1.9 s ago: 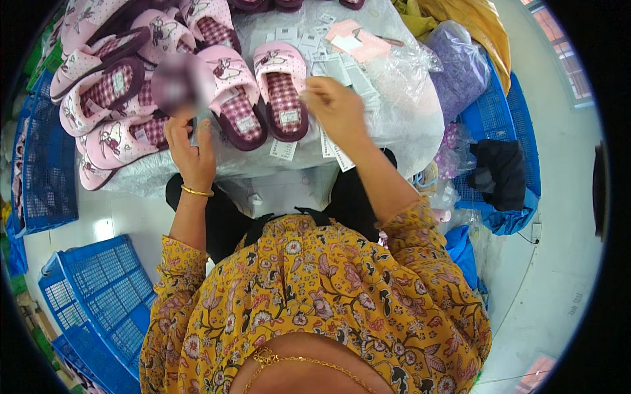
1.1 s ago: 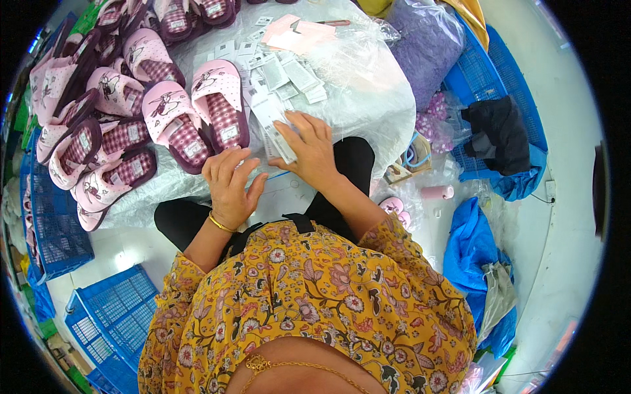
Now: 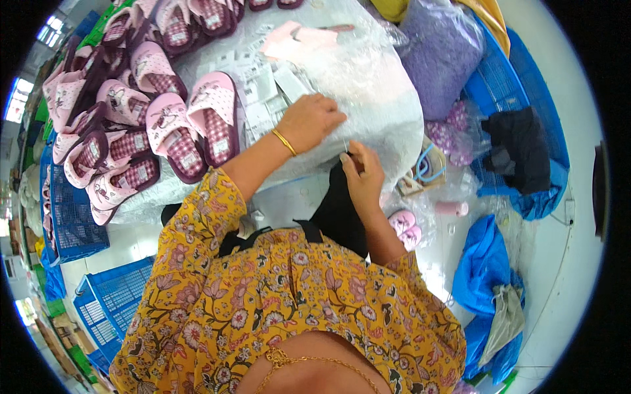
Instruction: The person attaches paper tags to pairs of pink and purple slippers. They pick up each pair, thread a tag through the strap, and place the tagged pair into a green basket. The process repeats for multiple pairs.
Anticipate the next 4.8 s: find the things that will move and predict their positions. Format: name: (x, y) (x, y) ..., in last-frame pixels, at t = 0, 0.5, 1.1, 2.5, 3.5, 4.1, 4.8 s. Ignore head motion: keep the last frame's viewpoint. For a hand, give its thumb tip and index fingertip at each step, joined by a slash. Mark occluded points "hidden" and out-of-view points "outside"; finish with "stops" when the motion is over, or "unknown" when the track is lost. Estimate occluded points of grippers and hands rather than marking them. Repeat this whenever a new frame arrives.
pink paper tag: (280, 39) (280, 39) (280, 39) (299, 15) (304, 125) (295, 149) (301, 167)
thin white tag string: hidden hidden hidden (340, 189) (334, 204) (302, 191) (310, 210)
left hand: (331, 126)/(340, 119) (329, 119)/(341, 116) (337, 107)/(340, 102) (296, 31)/(285, 12) (293, 124)/(295, 121) (295, 146)/(291, 142) (301, 171)/(306, 158)
right hand: (345, 158)/(353, 145) (337, 150)/(340, 148) (304, 222)/(308, 213) (349, 172)/(353, 155) (330, 142)/(332, 142) (310, 149)/(316, 131) (311, 156)/(315, 149)

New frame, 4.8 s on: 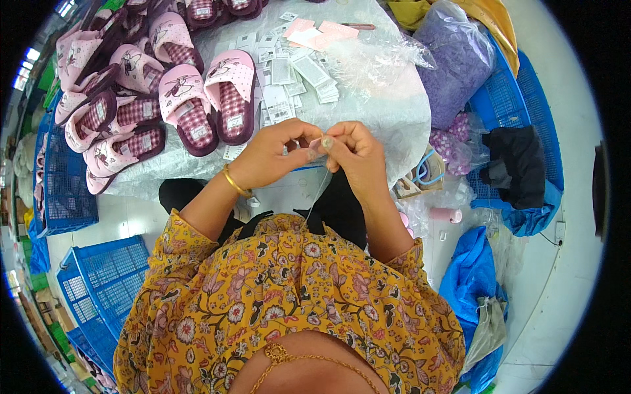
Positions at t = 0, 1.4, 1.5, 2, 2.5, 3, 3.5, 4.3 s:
long white barcode tag: (279, 104) (287, 116) (287, 117) (285, 115) (293, 135) (286, 150) (285, 160) (286, 174)
thin white tag string: (318, 193) (328, 180) (328, 181) (327, 178) hidden hidden hidden hidden
left hand: (314, 153)/(320, 141) (291, 145)/(287, 114) (292, 148)/(289, 119) (287, 150)/(289, 129) (289, 179)/(296, 173) (284, 164)/(286, 160) (291, 169)/(293, 160) (294, 154)/(296, 154)
right hand: (326, 139)/(329, 134) (329, 161)/(328, 154) (327, 162)/(326, 155) (325, 161)/(325, 156) (309, 140)/(310, 138) (299, 155)/(302, 151) (298, 163)/(302, 156) (309, 152)/(312, 146)

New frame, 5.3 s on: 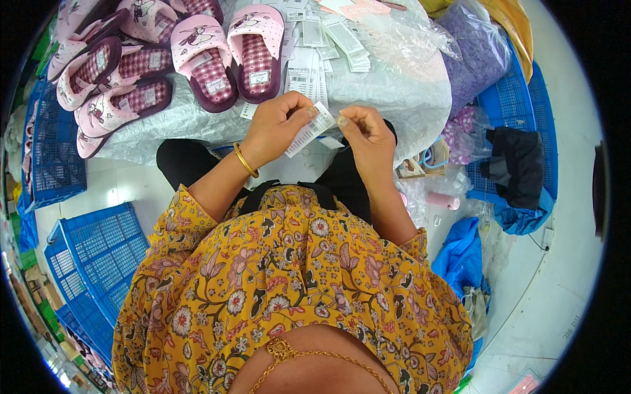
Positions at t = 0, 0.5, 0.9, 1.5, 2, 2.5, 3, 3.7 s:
pink paper tag: (331, 143) hidden hidden hidden hidden hidden (359, 131) (334, 126)
long white barcode tag: (311, 130) (329, 119) (331, 130) (335, 145) (340, 123) (339, 126) (333, 103) (331, 100)
narrow white label: hidden hidden (313, 31) (313, 31) (304, 41) (298, 22) (292, 12) (336, 54)
thin white tag string: hidden hidden (334, 162) (340, 124) hidden hidden hidden (339, 85)
left hand: (312, 113)/(309, 113) (320, 123)/(317, 118) (319, 133)/(317, 135) (337, 117)/(331, 113) (300, 33)/(300, 20) (300, 5)/(285, 4) outside (321, 54)/(337, 42)
right hand: (338, 121)/(342, 113) (331, 127)/(334, 116) (326, 142)/(328, 137) (341, 131)/(346, 122) (356, 131)/(358, 123) (356, 136)/(359, 130) (356, 105)/(360, 99) (338, 67)/(350, 45)

